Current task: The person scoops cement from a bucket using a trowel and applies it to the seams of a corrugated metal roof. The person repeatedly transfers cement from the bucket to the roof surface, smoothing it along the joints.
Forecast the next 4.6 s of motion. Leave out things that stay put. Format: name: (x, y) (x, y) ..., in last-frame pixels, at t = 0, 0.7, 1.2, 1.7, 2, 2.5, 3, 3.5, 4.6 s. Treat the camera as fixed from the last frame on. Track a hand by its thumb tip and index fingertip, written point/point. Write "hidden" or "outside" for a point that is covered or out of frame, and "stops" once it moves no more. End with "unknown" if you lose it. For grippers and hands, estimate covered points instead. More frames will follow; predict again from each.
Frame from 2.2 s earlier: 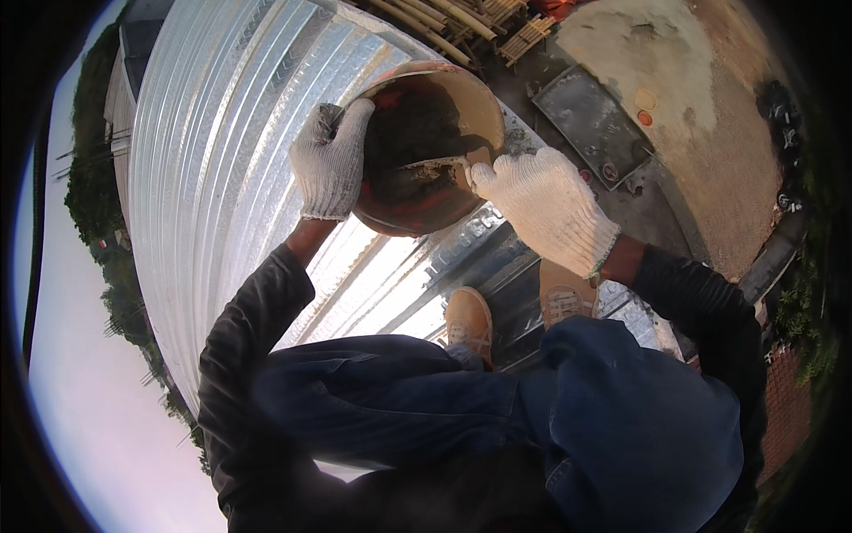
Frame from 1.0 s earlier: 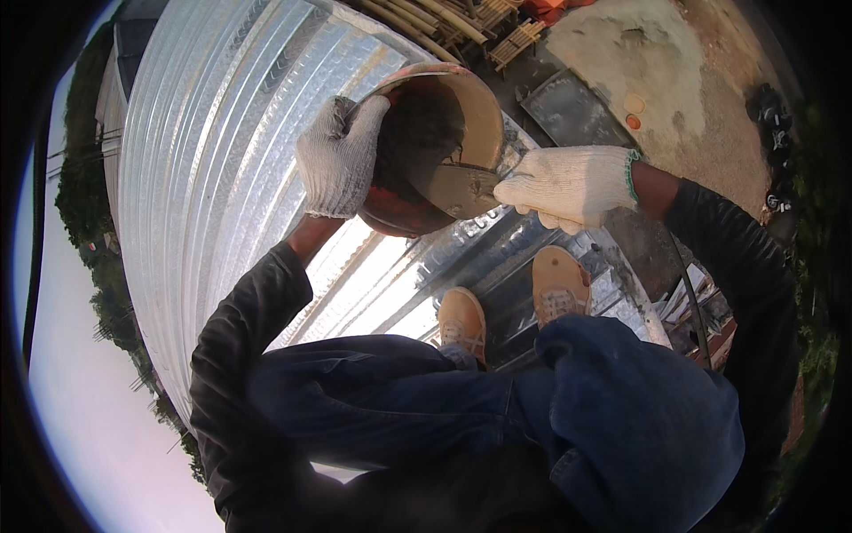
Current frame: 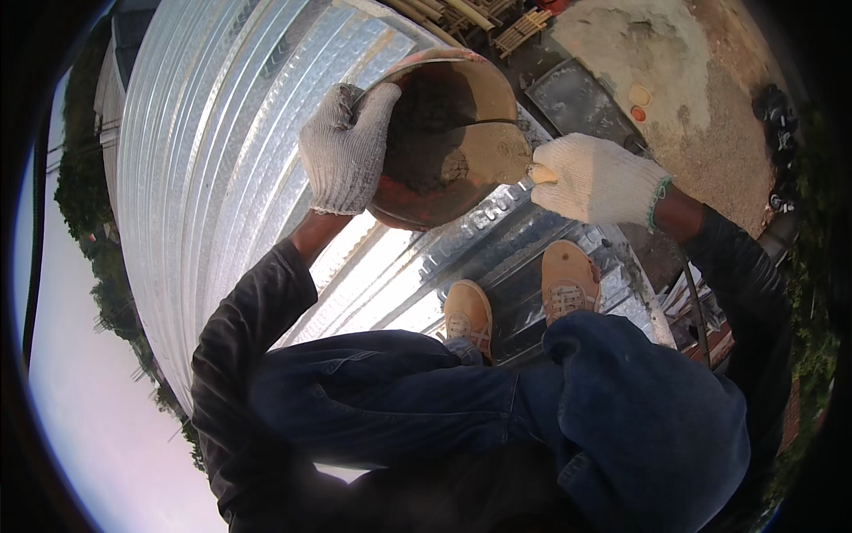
orange cement bucket: (437, 139) (432, 138) (415, 132) (397, 131) (399, 130) (405, 131) (403, 132) (405, 134) (435, 133)
wooden-handled trowel: (485, 153) (438, 188) (547, 170) (536, 147) (540, 156) (574, 166) (547, 169) (574, 182) (523, 135)
left hand: (390, 93)/(366, 116) (381, 91)/(357, 113) (350, 80)/(334, 107) (320, 84)/(322, 104) (322, 84)/(323, 104) (329, 77)/(326, 102) (335, 76)/(325, 104) (335, 78)/(328, 102) (380, 76)/(354, 103)
right hand: (540, 194)/(550, 177) (499, 241)/(511, 222) (592, 254)/(600, 226) (564, 229)/(572, 207) (570, 253)/(577, 226) (600, 257)/(602, 221) (577, 252)/(577, 227) (594, 261)/(597, 241) (574, 230)/(573, 192)

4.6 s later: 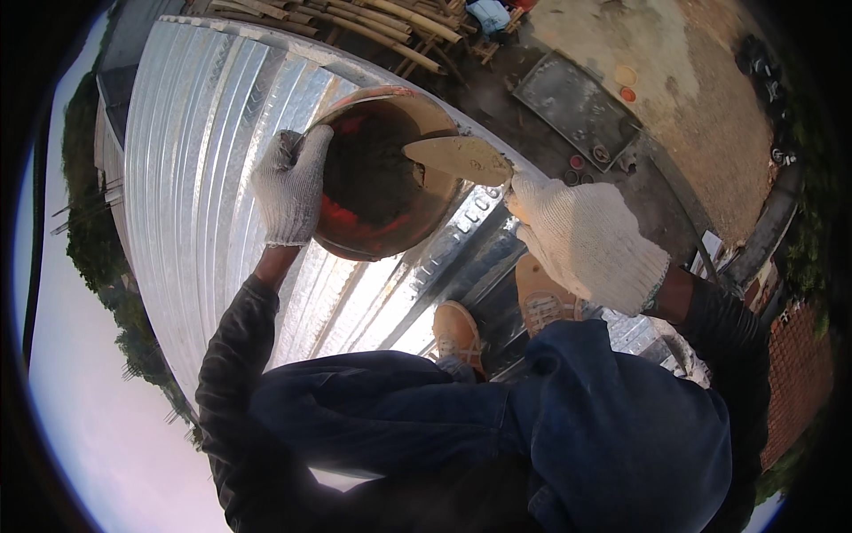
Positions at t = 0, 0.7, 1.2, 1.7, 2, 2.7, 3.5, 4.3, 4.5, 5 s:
orange cement bucket: (383, 173) (380, 177) (377, 172) (353, 170) (359, 169) (353, 173) (342, 176) (354, 173) (358, 170) (351, 172)
wooden-handled trowel: (466, 159) (388, 218) (423, 215) (515, 162) (486, 166) (541, 195) (502, 169) (536, 198) (527, 197) (564, 218)
left hand: (322, 133)/(307, 160) (326, 138)/(312, 157) (307, 134)/(301, 154) (279, 139)/(286, 156) (285, 132)/(290, 149) (277, 137)/(281, 158) (274, 142)/(278, 163) (280, 132)/(281, 155) stops
right hand: (532, 243)/(527, 204) (453, 261)/(448, 246) (499, 291)/(494, 248) (554, 249)/(556, 208) (533, 254)/(524, 215) (581, 277)/(575, 235) (556, 252)/(537, 225) (574, 281)/(571, 233) (566, 277)/(562, 225) (612, 288)/(602, 244)

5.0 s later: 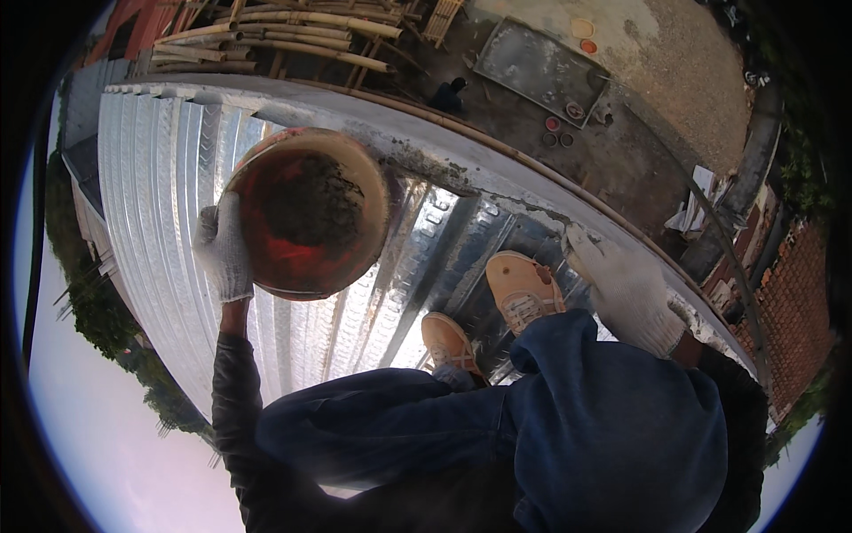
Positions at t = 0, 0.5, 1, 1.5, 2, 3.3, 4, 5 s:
orange cement bucket: (305, 213) (309, 213) (304, 214) (303, 218) (314, 214) (285, 173) (308, 175) (322, 203)
wooden-handled trowel: (527, 211) (512, 212) (454, 184) (455, 158) (518, 220) (548, 214) (553, 211) (563, 196)
left hand: (228, 197)/(236, 214) (230, 194)/(239, 210) (226, 200)/(235, 215) (224, 201)/(234, 214) (234, 190)/(238, 214) (232, 138)/(223, 139) (252, 129)/(252, 134) (263, 162)/(254, 178)
right hand: (592, 275)/(573, 231) (569, 285)/(555, 236) (552, 254)/(521, 207) (536, 228)/(502, 182) (562, 292)/(556, 247) (553, 290)/(564, 282) (554, 288)/(568, 280) (558, 278)/(575, 266)

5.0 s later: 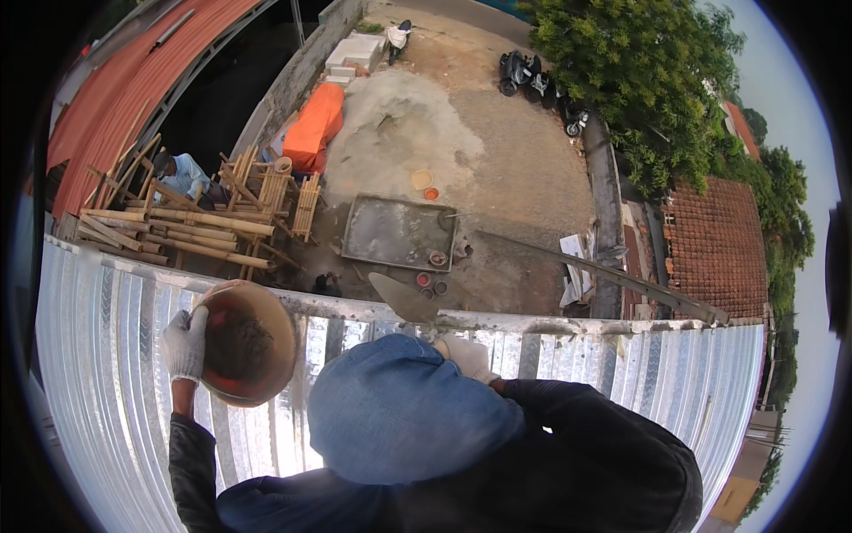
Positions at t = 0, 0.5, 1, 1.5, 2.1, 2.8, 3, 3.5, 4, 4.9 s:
orange cement bucket: (244, 342) (247, 343) (246, 359) (247, 364) (237, 354) (231, 331) (235, 356) (233, 374) (233, 375) (250, 350)
wooden-handled trowel: (406, 300) (410, 299) (315, 329) (261, 351) (254, 367) (255, 336) (254, 352) (253, 360) (246, 338) (272, 324)
left hand: (202, 308)/(194, 326) (200, 313)/(196, 326) (201, 345)/(209, 363) (197, 372)/(209, 372) (187, 351)/(198, 350) (185, 307)/(187, 311) (187, 354)/(192, 356) (185, 381)/(193, 387) (181, 378)/(190, 385) (207, 346)/(211, 371)
right hand: (430, 357)/(442, 346) (433, 355)/(443, 342) (377, 357)/(369, 328) (300, 356)/(298, 344) (296, 393)/(297, 382) (292, 376)/(287, 362) (292, 386)/(280, 365) (291, 400)/(274, 373) (289, 380)/(265, 347) (307, 326)/(277, 292)

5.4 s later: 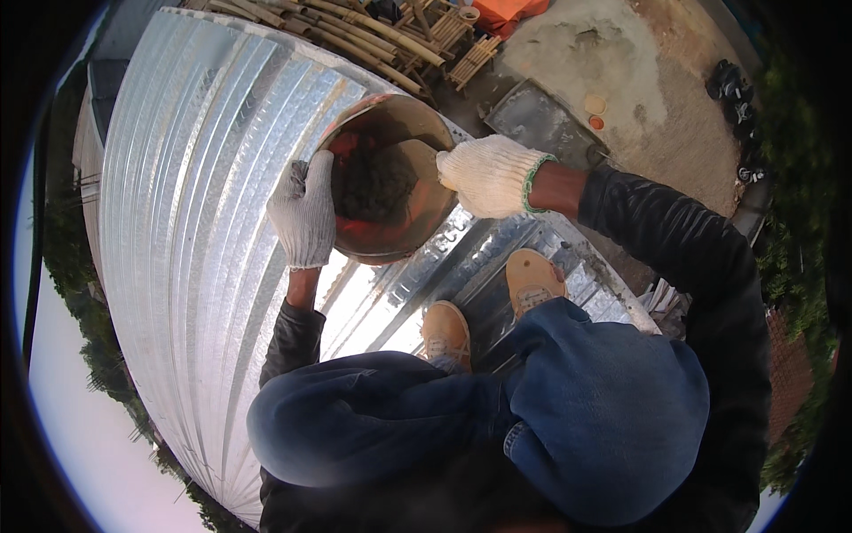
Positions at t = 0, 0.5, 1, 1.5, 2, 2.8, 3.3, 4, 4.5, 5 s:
wooden-handled trowel: (418, 161) (385, 196) (378, 191) (383, 197) (391, 187) (402, 195) (402, 195) (405, 189) (415, 159) (377, 208)
left hand: (320, 155)/(321, 178) (296, 152)/(306, 159) (303, 151)/(312, 161) (315, 145)/(317, 166) (323, 134)/(327, 160) (334, 132)/(326, 159) (335, 132)/(326, 158) (340, 129)/(331, 155) (331, 141)/(329, 168) (297, 162)/(306, 174)
right hand: (469, 193)/(466, 184) (450, 218)/(428, 190) (443, 205)/(424, 182) (445, 209)/(421, 175) (460, 205)/(431, 167) (458, 229)/(438, 180) (459, 232)/(437, 181) (465, 220)/(449, 177) (470, 173)/(470, 167) (427, 239)/(408, 205)

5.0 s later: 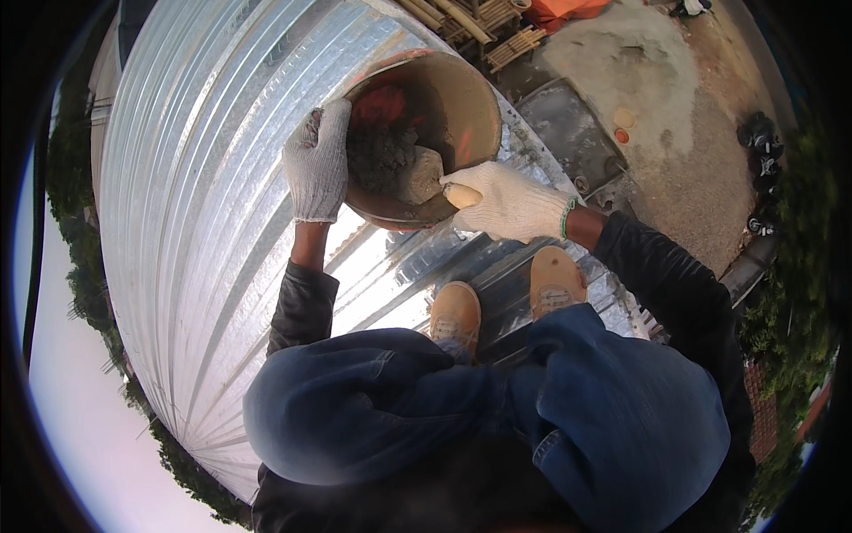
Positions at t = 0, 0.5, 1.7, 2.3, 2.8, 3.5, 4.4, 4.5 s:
wooden-handled trowel: (413, 173) (426, 137) (458, 146) (438, 161) (427, 178) (433, 172) (454, 170) (451, 164)
left hand: (337, 107)/(342, 123) (348, 106)/(350, 123) (366, 100)/(361, 120) (364, 98)/(360, 119) (358, 96)/(353, 123) (356, 106)/(346, 142) (361, 110)/(359, 134) (359, 108)/(355, 136)
right hand: (461, 217)/(444, 177) (478, 186)/(472, 159) (509, 189)/(504, 172) (479, 201)/(491, 186) (486, 230)/(493, 212) (484, 205)/(512, 196) (507, 229)/(517, 219) (513, 225)/(523, 215)

